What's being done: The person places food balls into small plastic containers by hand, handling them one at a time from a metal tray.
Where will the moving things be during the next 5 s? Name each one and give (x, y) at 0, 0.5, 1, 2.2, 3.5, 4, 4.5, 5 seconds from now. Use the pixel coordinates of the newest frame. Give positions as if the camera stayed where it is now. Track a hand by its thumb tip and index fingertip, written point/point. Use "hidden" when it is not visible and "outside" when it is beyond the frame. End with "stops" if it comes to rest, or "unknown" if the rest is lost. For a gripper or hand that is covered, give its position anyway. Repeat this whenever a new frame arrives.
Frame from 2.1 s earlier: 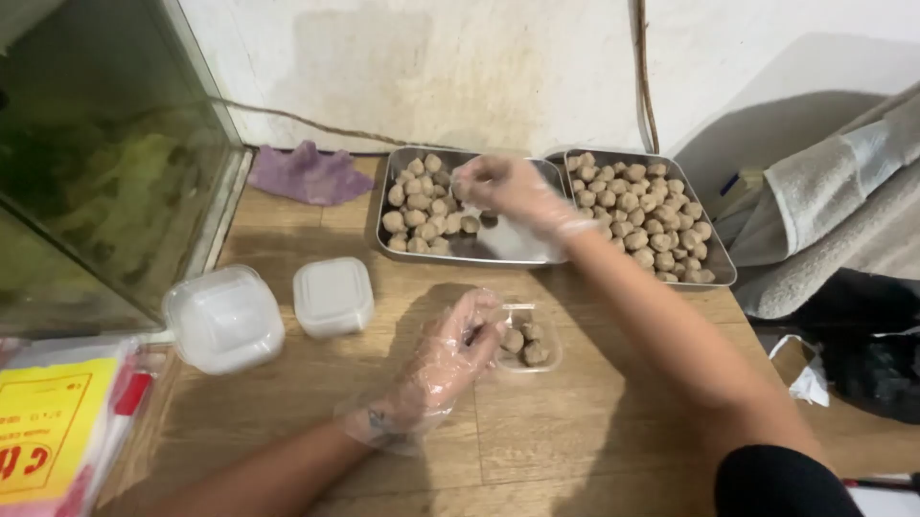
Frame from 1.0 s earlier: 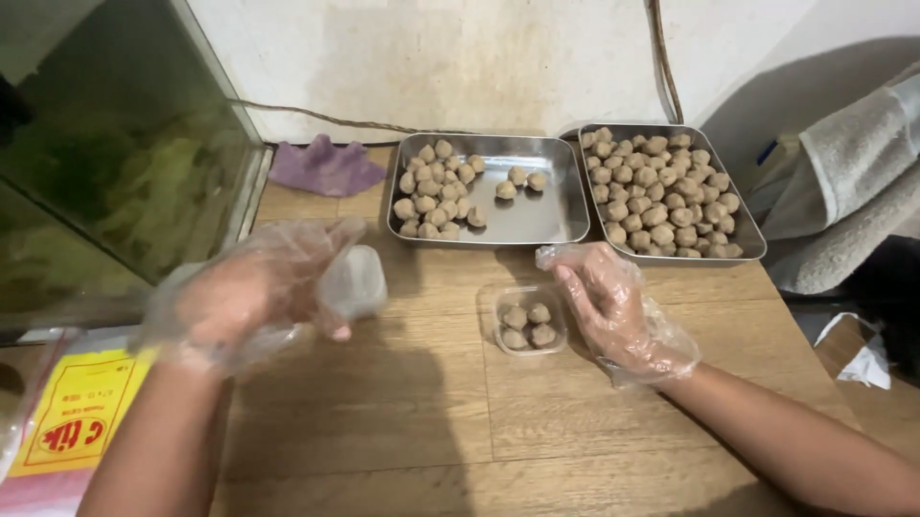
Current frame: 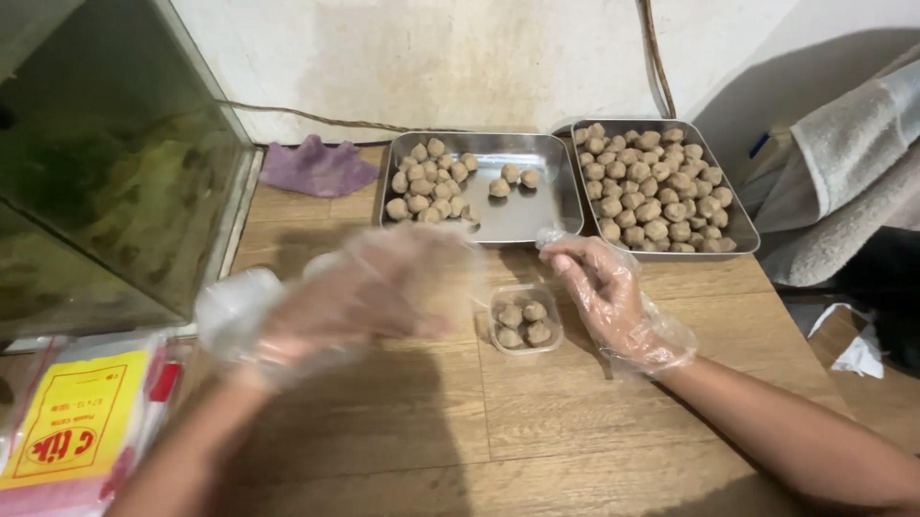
clear plastic container: (523, 319) (527, 313) (528, 308) (679, 425) hidden hidden hidden hidden
clear plastic lid: (448, 280) (524, 303) (527, 300) (680, 419) hidden hidden hidden hidden
clear plastic container: (239, 310) (239, 310) (239, 310) (239, 310) (236, 310) (415, 293) (486, 295) (480, 294)
brown food ball: (470, 215) (470, 215) (470, 215) (470, 215) (470, 215) (470, 215) (481, 236) (496, 262)
left hand: (417, 321)/(424, 243) (540, 353)/(543, 277) (533, 316)/(518, 265) (235, 305)/(213, 294) (228, 277)/(222, 271) (401, 264)/(411, 263) (472, 298)/(471, 259) (474, 287)/(474, 255)
right hand: (548, 257)/(534, 252) (525, 281)/(522, 264) (527, 285)/(524, 268) (385, 128)/(384, 131) (542, 243)/(531, 238) (524, 219)/(514, 214) (444, 220)/(441, 202) (493, 283)/(486, 264)

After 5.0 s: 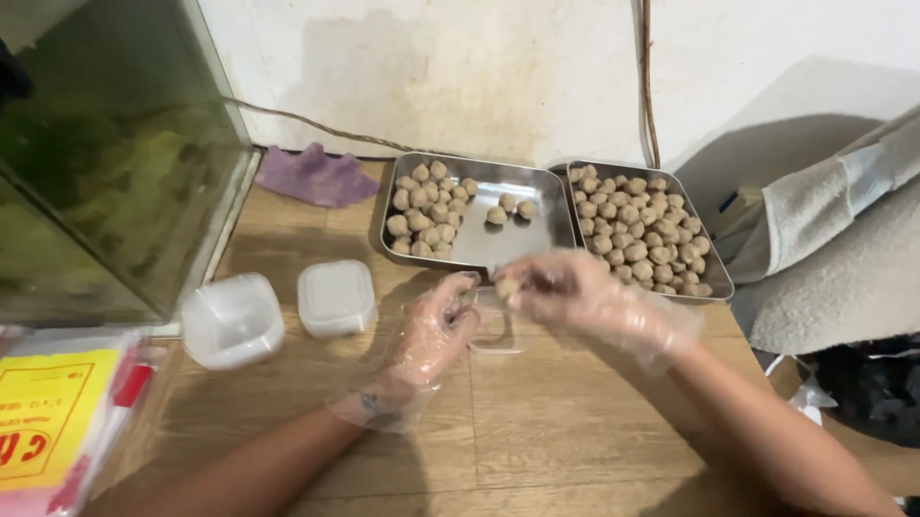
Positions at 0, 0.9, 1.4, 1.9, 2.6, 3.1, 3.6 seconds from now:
brown food ball: (507, 287) (482, 314) (482, 314) (482, 314) hidden hidden hidden
brown food ball: (467, 187) (449, 172) (471, 170) (490, 236) (516, 323) stops
brown food ball: hidden hidden hidden hidden (469, 210) (505, 313) (511, 305)
left hand: (478, 310)/(479, 279) (459, 283)/(456, 274) (438, 299)/(455, 270) (445, 283)/(435, 276) (503, 355)/(484, 338) (482, 305)/(470, 304) (481, 308)/(472, 300)
right hand: (505, 308)/(497, 288) (431, 176)/(438, 160) (459, 165)/(460, 161) (515, 314)/(511, 294) (461, 228)/(462, 220) (520, 308)/(514, 290) (493, 307)/(495, 298)

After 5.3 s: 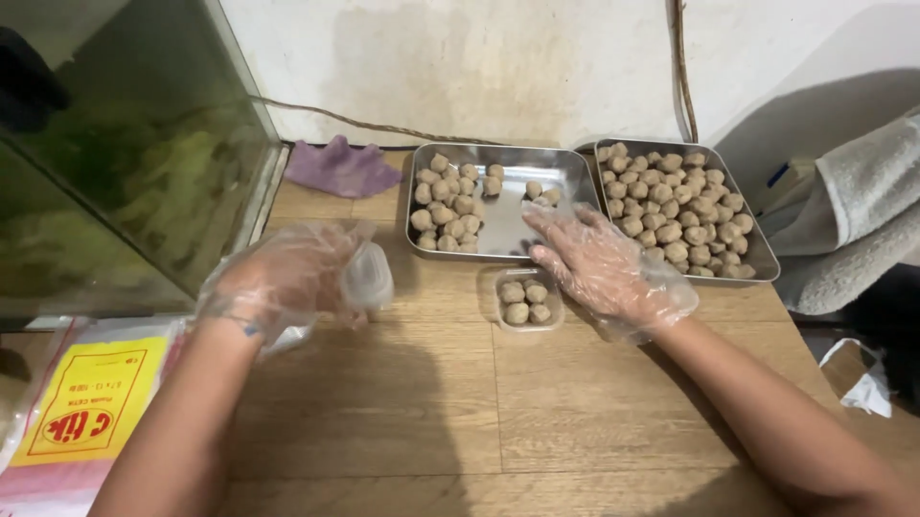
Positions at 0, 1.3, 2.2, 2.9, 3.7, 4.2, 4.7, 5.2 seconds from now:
clear plastic container: (528, 300) (519, 318) (567, 344) (686, 408) hidden hidden hidden hidden
clear plastic lid: (359, 273) (518, 310) (568, 337) (687, 401) hidden hidden hidden hidden
clear plastic container: (259, 319) (259, 319) (259, 319) (259, 319) (262, 305) (268, 301) (368, 251) (526, 306)
brown food ball: (539, 312) (528, 332) hidden hidden hidden hidden hidden hidden
brown food ball: (535, 293) (525, 312) hidden hidden hidden hidden hidden hidden
brown food ball: (512, 293) (506, 311) hidden hidden hidden hidden hidden hidden
left hand: (356, 304)/(363, 253) (526, 361)/(549, 289) (542, 328)/(544, 309) (307, 310)/(307, 280) (188, 279)/(248, 252) (254, 263)/(267, 265) (377, 238)/(356, 264) (500, 314)/(508, 281)
right hand: (563, 206)/(547, 182) (550, 295)/(536, 285) (557, 267)/(551, 246) (483, 172)/(476, 182) (605, 234)/(566, 232) (559, 244)/(572, 241) (589, 242)/(583, 243) (540, 285)/(523, 256)

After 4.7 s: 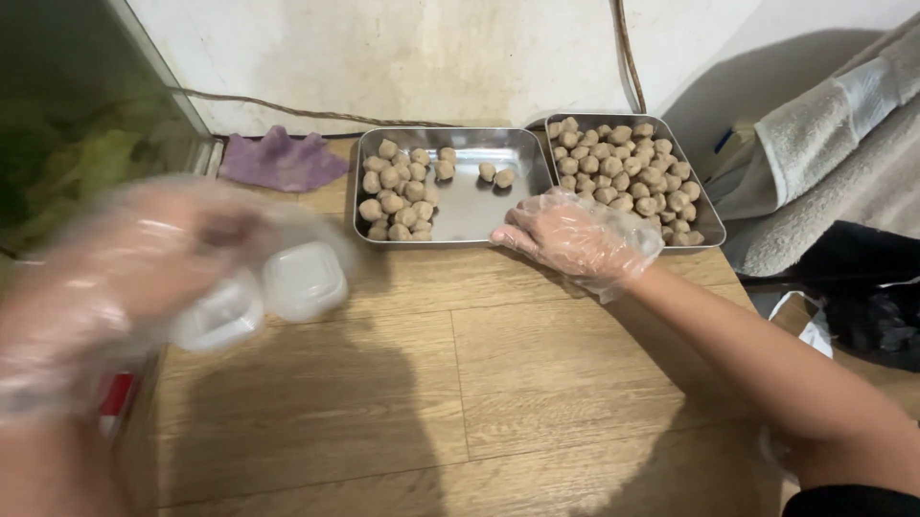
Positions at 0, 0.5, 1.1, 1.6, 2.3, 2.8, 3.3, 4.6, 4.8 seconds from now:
clear plastic container: (306, 250) (484, 290) (484, 290) (484, 290) (473, 291) (477, 295) (476, 298) (479, 297) (484, 294)
brown food ball: hidden (505, 240) (490, 294) (493, 303) stops
brown food ball: hidden hidden hidden (420, 229) (464, 260) (494, 281) stops
brown food ball: hidden hidden hidden hidden hidden hidden (427, 187) (481, 302) (481, 302)
brown food ball: hidden hidden hidden hidden hidden hidden hidden (410, 187) (428, 156)
left hand: (313, 235)/(296, 264) (459, 301)/(465, 266) (435, 300)/(430, 306) (427, 244)/(411, 231) (496, 331)/(474, 246) (489, 339)/(454, 309) (477, 341)/(449, 317) (489, 343)/(481, 282) (486, 336)/(472, 279)
right hand: (544, 220)/(538, 222) (493, 270)/(475, 241) (525, 278)/(523, 278) (509, 248)/(509, 241) (486, 275)/(483, 246) (431, 217)/(432, 207) (411, 194)/(404, 183) (399, 193)/(399, 180) (431, 167)/(423, 154)

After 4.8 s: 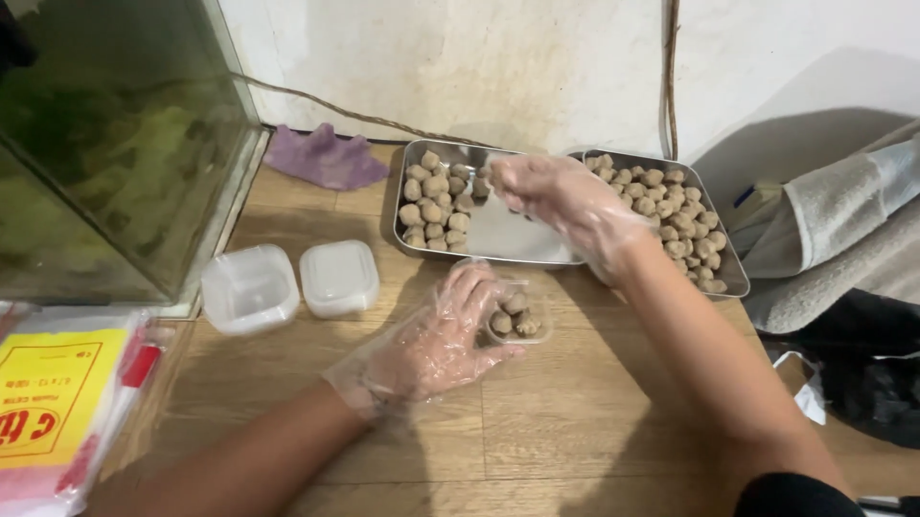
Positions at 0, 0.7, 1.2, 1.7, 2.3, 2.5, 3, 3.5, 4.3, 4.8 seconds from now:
clear plastic container: (517, 313) (518, 303) (526, 307) (526, 307) (526, 307) (526, 307) (526, 307) (531, 310) (705, 418) (705, 418)
clear plastic lid: (338, 273) (338, 273) (353, 272) (362, 272) (368, 267) (421, 231) (550, 293) (542, 302) (702, 413) (702, 413)
brown food ball: (490, 172) (500, 250) (506, 298) (506, 298) (506, 298) (506, 298) hidden hidden hidden hidden
left hand: (518, 354)/(510, 296) (519, 361)/(502, 324) (344, 316)/(334, 259) (366, 316)/(371, 227) (365, 312)/(364, 234) (417, 235)/(433, 214) (504, 309)/(495, 264) (502, 305)/(489, 289) (547, 380)/(567, 357) (286, 290)/(312, 239)
right hand: (495, 183)/(484, 170) (524, 302)/(512, 288) (597, 211)/(596, 202) (591, 208)/(590, 194) (593, 207)/(592, 196) (606, 205)/(606, 199) (558, 291)/(545, 260) (548, 294)/(539, 270) (523, 183)/(522, 174) (402, 183)/(403, 188)

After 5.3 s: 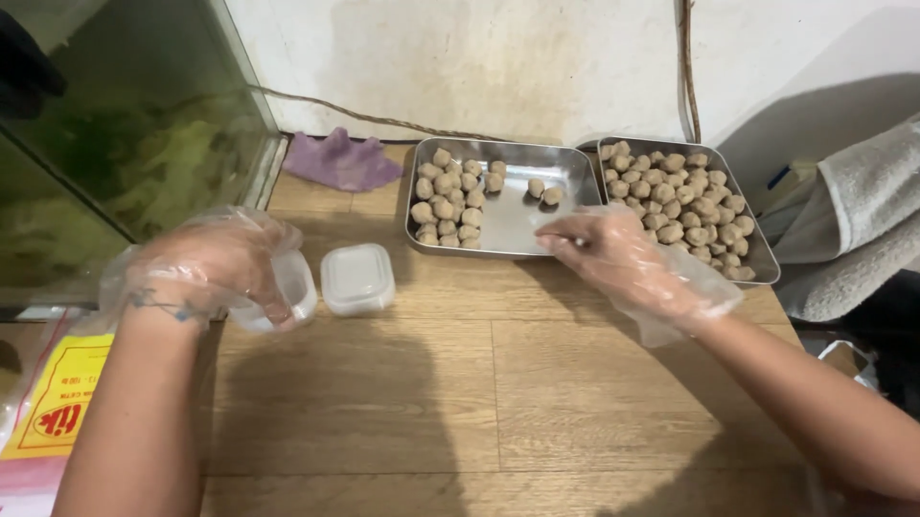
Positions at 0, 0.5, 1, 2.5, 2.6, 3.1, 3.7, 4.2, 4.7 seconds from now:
clear plastic container: (275, 293) (276, 292) (525, 323) stops
brown food ball: (552, 195) (552, 195) (552, 195) (545, 188) (546, 191) (533, 246) (518, 312) (518, 312) hidden
brown food ball: (535, 188) (535, 188) (535, 188) (518, 181) (502, 214) stops
brown food ball: (493, 182) (493, 182) (493, 182) (493, 182) (493, 182) (493, 182) (473, 170) (502, 183) (519, 311)
left hand: (280, 325)/(285, 271) (280, 315)/(290, 244) (531, 398)/(567, 296) (537, 371)/(536, 263) (535, 369)/(533, 267) (537, 361)/(531, 268) (531, 359)/(529, 291) stops
right hand: (543, 239)/(536, 233) (581, 254)/(573, 240) (581, 254)/(580, 248) (527, 189)/(525, 176) (537, 185)/(532, 174) (535, 307)/(525, 294) (473, 191)/(468, 170) (495, 178)/(493, 168) (547, 252)/(536, 248)

